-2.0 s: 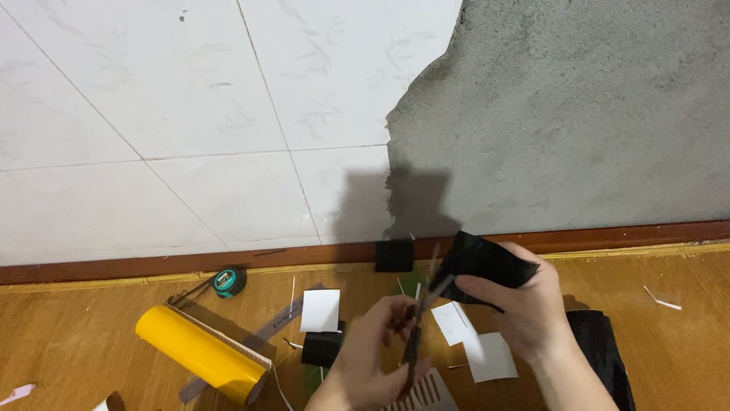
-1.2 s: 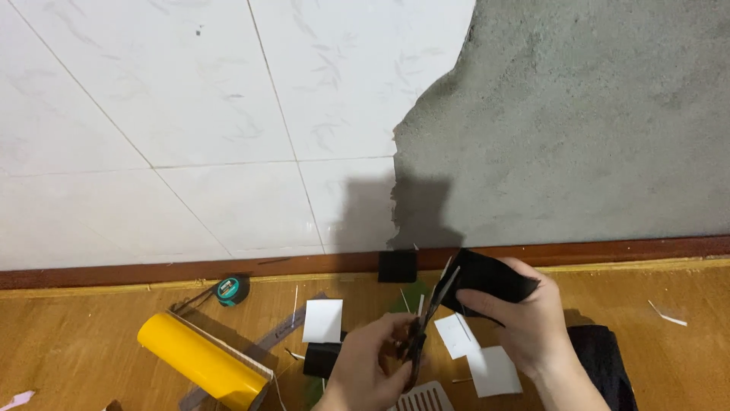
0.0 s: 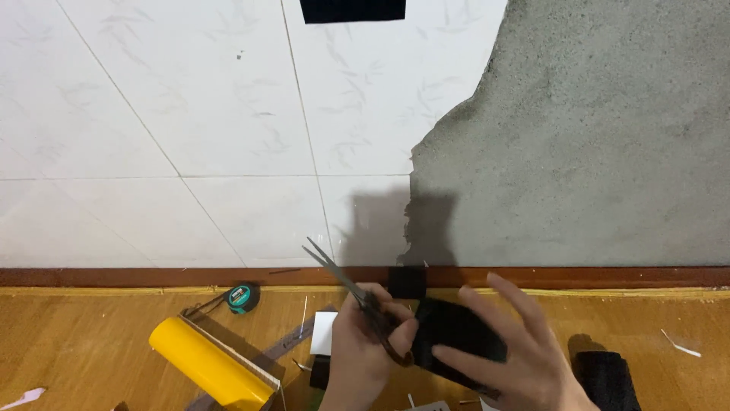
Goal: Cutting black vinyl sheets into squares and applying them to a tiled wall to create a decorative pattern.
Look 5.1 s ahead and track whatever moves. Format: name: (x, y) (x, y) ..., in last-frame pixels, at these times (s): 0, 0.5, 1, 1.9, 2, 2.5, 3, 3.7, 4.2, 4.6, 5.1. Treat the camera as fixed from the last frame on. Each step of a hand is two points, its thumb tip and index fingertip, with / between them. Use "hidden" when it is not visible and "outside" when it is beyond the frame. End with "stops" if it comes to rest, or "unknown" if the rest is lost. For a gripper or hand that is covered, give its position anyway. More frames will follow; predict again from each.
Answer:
scissors: (362, 298) (393, 298) (439, 344) (441, 352) (441, 352) (412, 359) (347, 304) (349, 319) (356, 332) (428, 358) (430, 356)
black vinyl square: (459, 340) (489, 328) (504, 310) (501, 318) (501, 316) (536, 305) (450, 346) (437, 365) (466, 343) (495, 319) (479, 329)
left hand: (408, 329)/(387, 299) (437, 335)/(419, 304) (410, 380)/(429, 343) (451, 396)/(431, 352) (451, 400)/(431, 351) (424, 365)/(433, 352) (399, 334)/(385, 306) (402, 345)/(384, 322) (407, 355)/(389, 329) (419, 387)/(429, 353) (412, 390)/(425, 347)
right hand: (445, 383)/(443, 359) (475, 333)/(476, 293) (489, 316)/(503, 278) (485, 320)/(499, 284) (486, 319)/(498, 284) (511, 321)/(515, 311) (452, 380)/(437, 370) (467, 372)/(441, 290) (464, 338)/(461, 324) (506, 324)/(507, 306) (481, 337)/(486, 315)

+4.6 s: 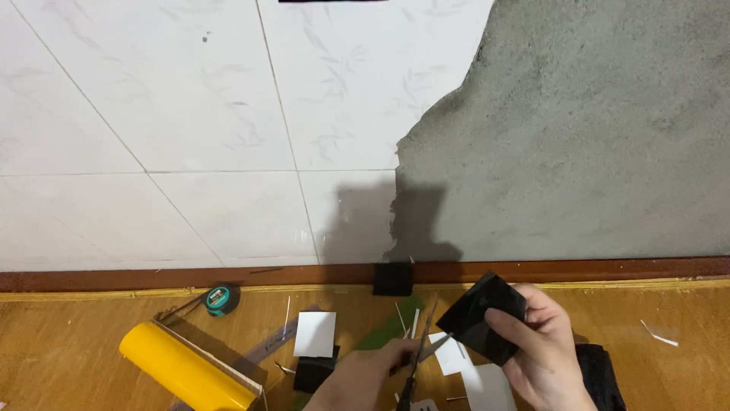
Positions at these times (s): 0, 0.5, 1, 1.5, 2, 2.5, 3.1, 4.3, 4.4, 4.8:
scissors: (416, 360) (418, 357) (417, 355) (417, 351) (413, 347) (370, 334) (357, 340) (407, 352) (407, 348) (409, 346)
black vinyl square: (484, 317) (468, 328) (472, 326) (469, 329) (467, 326) (470, 328) (458, 337) (449, 346) stops
left hand: (408, 391)/(418, 354) (401, 394)/(413, 348) (412, 410)/(412, 348) (409, 401)/(412, 350) (387, 393)/(409, 351) (402, 370)/(399, 324) (393, 373)/(386, 330) (396, 408)/(403, 340) (397, 404)/(403, 337) (402, 388)/(414, 347)
right hand: (495, 322)/(496, 304) (470, 336)/(475, 314) (473, 333)/(475, 307) (468, 335)/(467, 309) (466, 330)/(464, 308) (474, 326)/(469, 310) (460, 341)/(454, 321) (445, 345)/(438, 327) (445, 343)/(439, 324) (448, 340)/(442, 322)

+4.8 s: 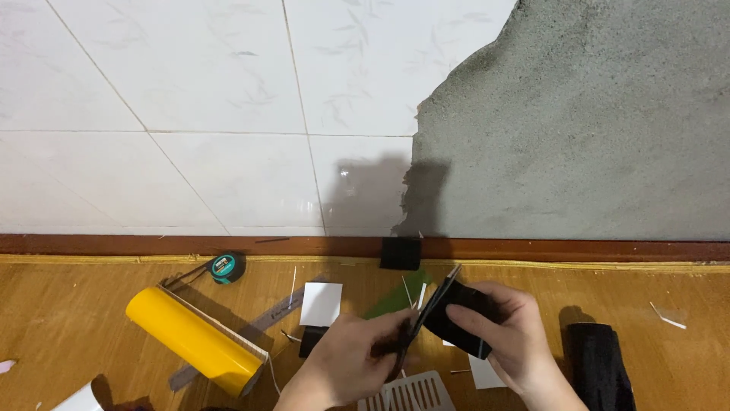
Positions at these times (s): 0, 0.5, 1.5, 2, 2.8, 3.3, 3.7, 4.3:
scissors: (420, 320) (396, 314) (419, 333) (420, 331) (405, 325) (406, 344) (410, 328) (408, 326)
black vinyl square: (462, 317) (469, 308) (479, 307) (480, 308) (490, 309) (493, 299) (470, 316) (459, 319)
left hand: (412, 361)/(424, 321) (408, 359)/(416, 313) (404, 385)/(419, 319) (398, 372)/(417, 315) (400, 376)/(412, 312) (386, 392)/(410, 332) (393, 376)/(404, 311) (395, 377)/(405, 309)
right hand: (458, 316)/(453, 298) (475, 306)/(474, 284) (476, 315)/(480, 292) (475, 314)/(479, 293) (489, 312)/(493, 298) (498, 294)/(497, 279) (476, 311)/(471, 295) (458, 315)/(453, 299)

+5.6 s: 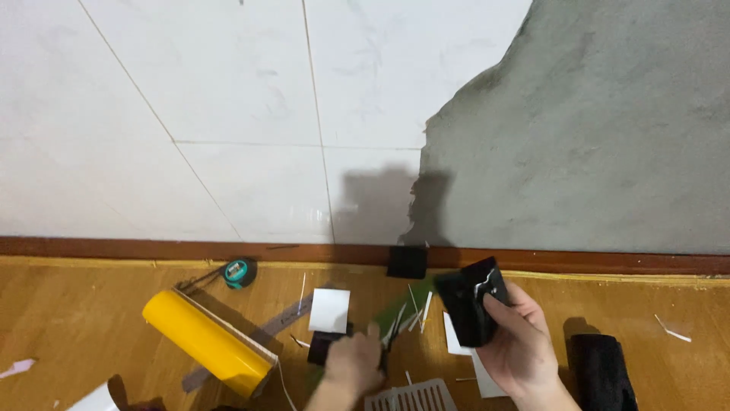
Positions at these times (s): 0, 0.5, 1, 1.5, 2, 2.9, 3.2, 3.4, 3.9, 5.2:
black vinyl square: (472, 300) (470, 287) (560, 44) outside outside outside outside outside outside outside
left hand: (374, 375)/(367, 342) (413, 269)/(421, 245) (439, 107)/(426, 101) (441, 37)/(424, 38) (436, 40)/(421, 42) (437, 44)/(421, 46) (437, 40)/(418, 44) (437, 39)/(408, 50) (435, 41)/(406, 55) (434, 127)/(455, 42)
right hand: (491, 304)/(477, 280) (474, 279)/(460, 254) (489, 122)/(510, 77) (502, 54)/(511, 61) (495, 53)/(503, 59) (500, 51)/(508, 59) (499, 50)/(508, 58) (501, 52)/(508, 63) (507, 51)/(521, 66) (444, 138)/(471, 46)

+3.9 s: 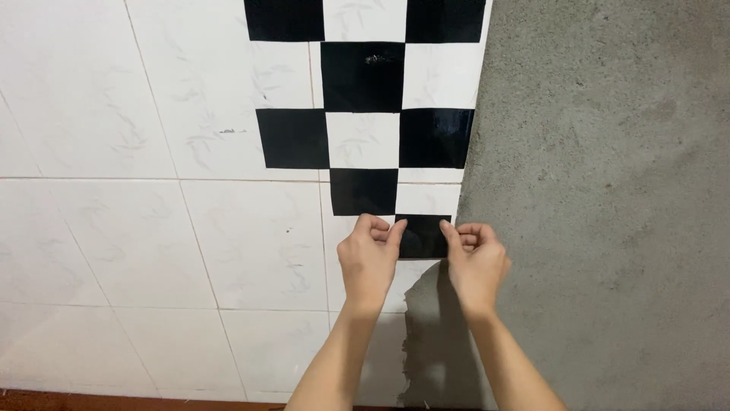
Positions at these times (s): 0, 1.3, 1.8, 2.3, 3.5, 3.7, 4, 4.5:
black vinyl square: (422, 236) (437, 227) (423, 255) (411, 259) stops
left hand: (403, 227)/(387, 233) (409, 274)/(415, 227) (403, 272)/(412, 235) (381, 295)/(407, 254) unknown
right hand: (449, 229)/(460, 236) (416, 281)/(425, 229) (422, 269)/(415, 226) (449, 284)/(437, 240) outside/(425, 403) (441, 396)/(428, 377) (437, 319)/(423, 273) (432, 312)/(419, 267)

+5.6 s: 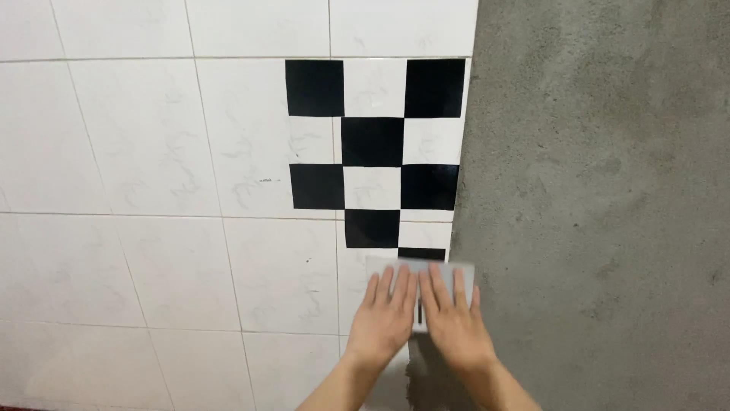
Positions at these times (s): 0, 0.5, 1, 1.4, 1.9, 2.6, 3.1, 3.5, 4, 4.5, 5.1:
black vinyl square: (429, 187) (429, 187) (429, 187) (406, 201) (402, 201) (408, 198) (408, 214) (402, 261) (446, 402) (450, 399) (465, 404)
white slotted plastic scraper: (420, 292) (417, 375) hidden hidden hidden hidden hidden hidden hidden outside outside
left hand: (405, 315)/(410, 278) (401, 376)/(411, 324) (398, 182)/(393, 168) (395, 175)/(389, 172) (389, 166)/(381, 171) (391, 165)/(383, 167) (420, 191)/(419, 185) (400, 253)/(403, 244) (422, 391)/(425, 373) outside outside
right hand: (435, 320)/(425, 279) (443, 363)/(433, 348) unknown

